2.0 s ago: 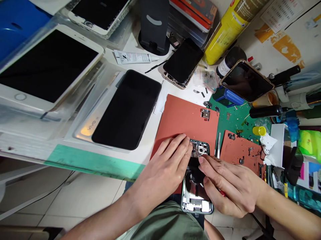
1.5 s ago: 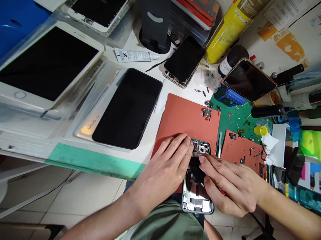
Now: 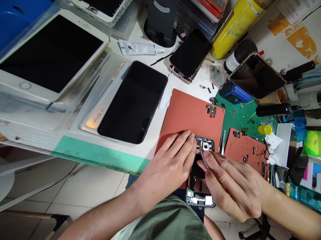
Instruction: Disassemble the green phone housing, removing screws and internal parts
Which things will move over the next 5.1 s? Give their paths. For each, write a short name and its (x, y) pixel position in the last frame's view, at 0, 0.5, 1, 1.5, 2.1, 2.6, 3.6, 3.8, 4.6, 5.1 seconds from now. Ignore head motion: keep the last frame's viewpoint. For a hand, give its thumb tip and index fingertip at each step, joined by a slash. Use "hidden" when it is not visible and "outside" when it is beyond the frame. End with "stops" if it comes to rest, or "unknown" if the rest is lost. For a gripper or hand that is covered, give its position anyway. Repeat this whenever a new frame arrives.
silver screwdriver with red cap: (205, 162) (204, 162) (203, 163) (201, 158) (202, 159) (200, 152) (200, 156) (200, 156) (200, 154) (200, 152)
left hand: (186, 158)/(196, 142) (187, 156)/(196, 142) (189, 155)/(194, 147) (188, 155)/(194, 148) (186, 155)/(193, 148) (186, 155)/(193, 148) (185, 154)/(195, 144) stops
right hand: (214, 182)/(207, 176) (202, 183)/(203, 180) (203, 186)/(196, 174) (201, 191)/(193, 173) (204, 181)/(197, 174) (200, 188)/(192, 173) (197, 187)/(189, 175) (197, 184)/(190, 176) (196, 190)/(192, 173) (191, 199)/(189, 181)

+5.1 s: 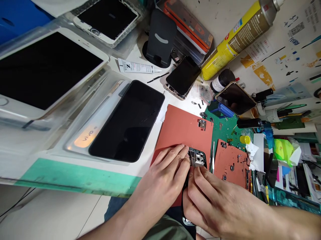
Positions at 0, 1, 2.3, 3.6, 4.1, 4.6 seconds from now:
silver screwdriver with red cap: (194, 165) (195, 171) (194, 166) (195, 168) (203, 174) outside
right hand: (188, 217)/(185, 197) (191, 202)/(185, 188) (190, 211)/(187, 192) (194, 198)/(187, 187) (207, 211)/(198, 192) (278, 237)/(263, 208)

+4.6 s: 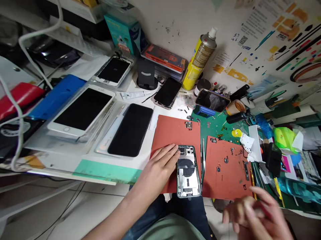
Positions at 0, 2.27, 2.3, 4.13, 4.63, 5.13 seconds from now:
silver screwdriver with red cap: (266, 212) (201, 184) (199, 183) hidden hidden (144, 146)
dark gray screwdriver: hidden hidden hidden (263, 181) (260, 178) (274, 186)
left hand: (172, 162)/(180, 153) (175, 187)/(181, 188) (175, 187)/(181, 188) unknown
right hand: (248, 203)/(241, 185) (214, 185)/(207, 179) (212, 185)/(206, 179) (269, 197)/(262, 199) (262, 185)/(256, 184) (278, 200)/(269, 197)

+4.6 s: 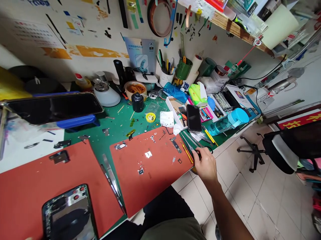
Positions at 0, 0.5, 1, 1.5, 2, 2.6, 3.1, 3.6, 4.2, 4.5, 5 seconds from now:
dark gray screwdriver: (191, 145) (194, 148) (166, 168) (159, 147) (158, 151) (91, 207) (83, 212) (82, 212) (87, 209) stops
open green phone housing: (70, 221) (65, 234) (61, 235) (61, 236) (61, 236) outside stops
right hand: (194, 150)/(194, 150) (199, 159)/(200, 156) (169, 170)/(173, 162) (159, 151)/(172, 136) (159, 152)/(174, 138) (93, 198)/(120, 174) (84, 203)/(114, 177) (87, 201)/(111, 181) (88, 201)/(115, 177) (86, 202)/(113, 179) (85, 206)/(117, 179)

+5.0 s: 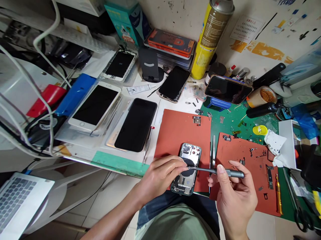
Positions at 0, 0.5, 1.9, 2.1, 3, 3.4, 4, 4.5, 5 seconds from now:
dark gray screwdriver: (217, 171) (217, 173) (216, 175) (216, 175) (220, 181) (219, 179) (223, 178) (224, 161) (211, 154)
left hand: (182, 169)/(187, 170) (182, 168)/(188, 170) (182, 167)/(185, 170) (181, 167)/(185, 170) (182, 169)/(186, 170) (183, 169)/(186, 170) (186, 171)/(187, 165) (190, 175)/(189, 159) (192, 175)/(188, 156)
right hand: (219, 167)/(229, 162) (217, 169)/(231, 165) (216, 172)/(230, 167) (216, 172)/(231, 168) (214, 180)/(232, 172) (215, 179)/(232, 171) (220, 176)/(238, 170) (215, 163)/(238, 152) (206, 157)/(221, 143)

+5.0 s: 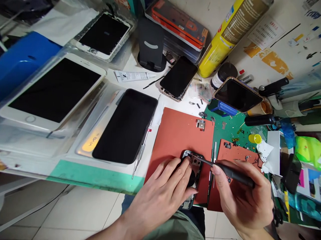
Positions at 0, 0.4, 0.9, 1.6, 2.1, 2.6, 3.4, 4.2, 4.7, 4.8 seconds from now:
dark gray screwdriver: (223, 169) (220, 168) (215, 167) (208, 164) (205, 161) (206, 164) (294, 208) (282, 193) (269, 177) (269, 177)
right hand: (213, 169)/(240, 160) (211, 168)/(236, 157) (208, 168)/(212, 159) (203, 162)/(203, 162) (202, 162)/(202, 163) (200, 160)/(201, 166) (312, 222)/outside (283, 194)/(295, 196) (267, 177)/(278, 177) (268, 176)/(278, 176)

